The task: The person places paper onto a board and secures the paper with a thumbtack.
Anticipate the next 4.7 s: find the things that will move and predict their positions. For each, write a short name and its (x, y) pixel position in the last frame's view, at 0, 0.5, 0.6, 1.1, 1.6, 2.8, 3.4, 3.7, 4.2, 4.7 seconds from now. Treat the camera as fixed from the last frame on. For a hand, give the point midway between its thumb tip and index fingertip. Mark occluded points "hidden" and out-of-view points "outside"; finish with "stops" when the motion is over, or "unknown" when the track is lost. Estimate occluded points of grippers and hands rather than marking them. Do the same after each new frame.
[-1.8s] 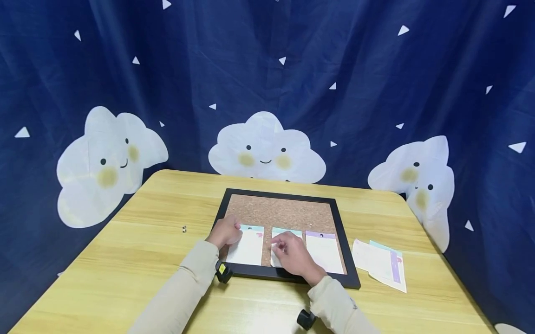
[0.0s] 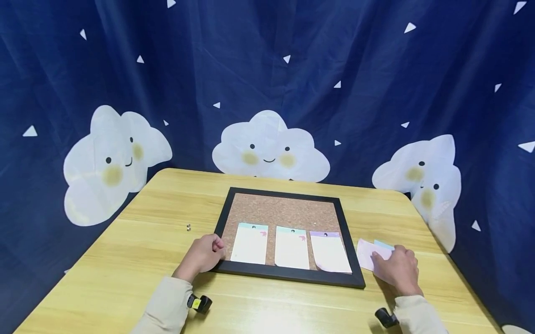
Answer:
white note paper with purple header: (372, 256) (378, 261) (378, 261) (383, 253) (381, 235) (363, 234) (358, 249) (355, 247) (358, 245) (353, 235)
right hand: (386, 254) (394, 258) (395, 256) (403, 248) (399, 241) (377, 237) (375, 239) (370, 238) (368, 238) (364, 235)

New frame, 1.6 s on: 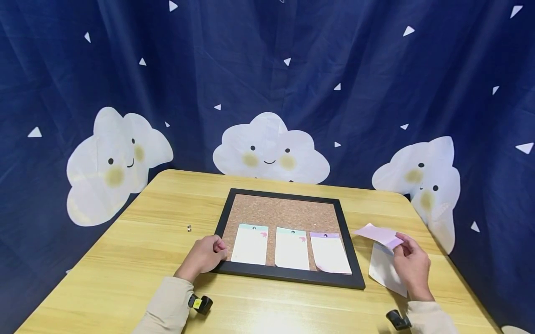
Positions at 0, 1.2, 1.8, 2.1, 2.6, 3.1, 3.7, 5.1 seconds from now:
white note paper with purple header: (380, 236) (362, 234) (358, 250) (354, 247) (357, 246) (352, 235) (345, 227) (331, 218)
right hand: (399, 242) (376, 238) (374, 240) (370, 238) (368, 238) (364, 235) (356, 230) (342, 225)

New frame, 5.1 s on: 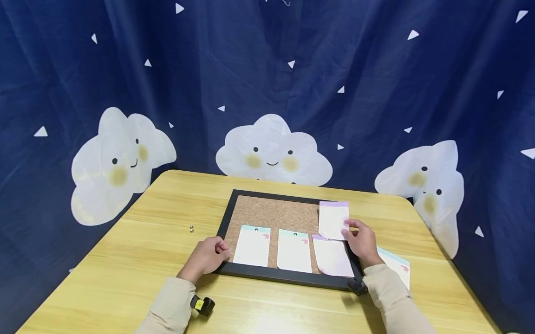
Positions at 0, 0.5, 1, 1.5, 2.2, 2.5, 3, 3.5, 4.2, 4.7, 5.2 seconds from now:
right hand: (344, 227) (341, 226) (338, 227) stops

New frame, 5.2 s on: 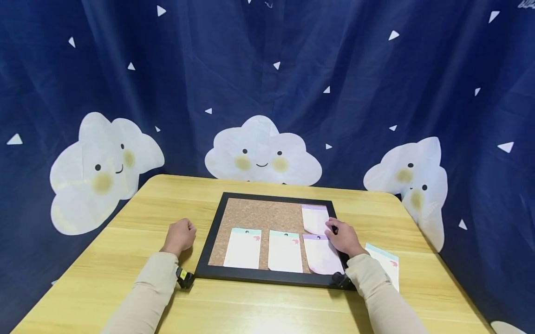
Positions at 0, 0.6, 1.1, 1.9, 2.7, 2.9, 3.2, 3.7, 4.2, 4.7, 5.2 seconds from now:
small metal thumbtack: hidden hidden hidden hidden hidden (295, 212) (303, 211) (307, 212) (313, 211) hidden hidden
left hand: (187, 233) (217, 221) (236, 217) (263, 218) (288, 217) (295, 216) (302, 214) (306, 210) (313, 212) stops

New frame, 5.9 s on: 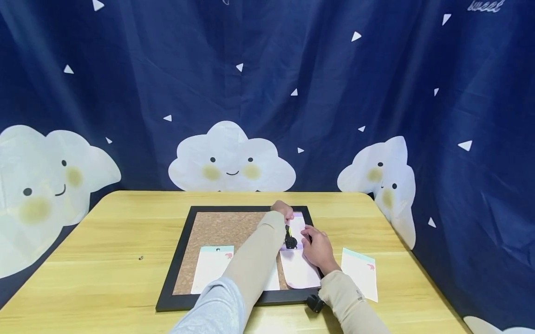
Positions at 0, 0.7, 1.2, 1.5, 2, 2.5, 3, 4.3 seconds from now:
left hand: (290, 219) (288, 219) (288, 220) (288, 220) (288, 221) (283, 218) (262, 207) (187, 295)

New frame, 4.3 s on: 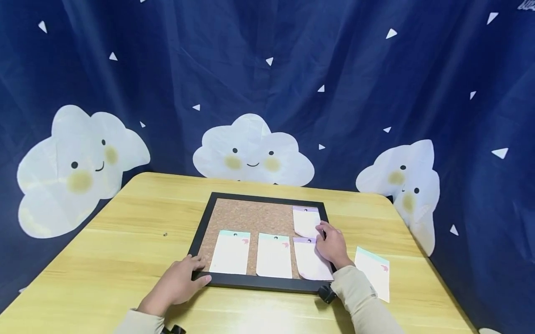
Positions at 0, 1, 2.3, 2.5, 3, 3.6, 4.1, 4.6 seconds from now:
white note paper with green header: (374, 273) (374, 273) (372, 270) (371, 270) (373, 268) (372, 271) (369, 260) (363, 252)
right hand: (318, 232) (329, 235) (379, 274) (379, 273) (380, 270) (378, 266) (373, 258) (366, 251)

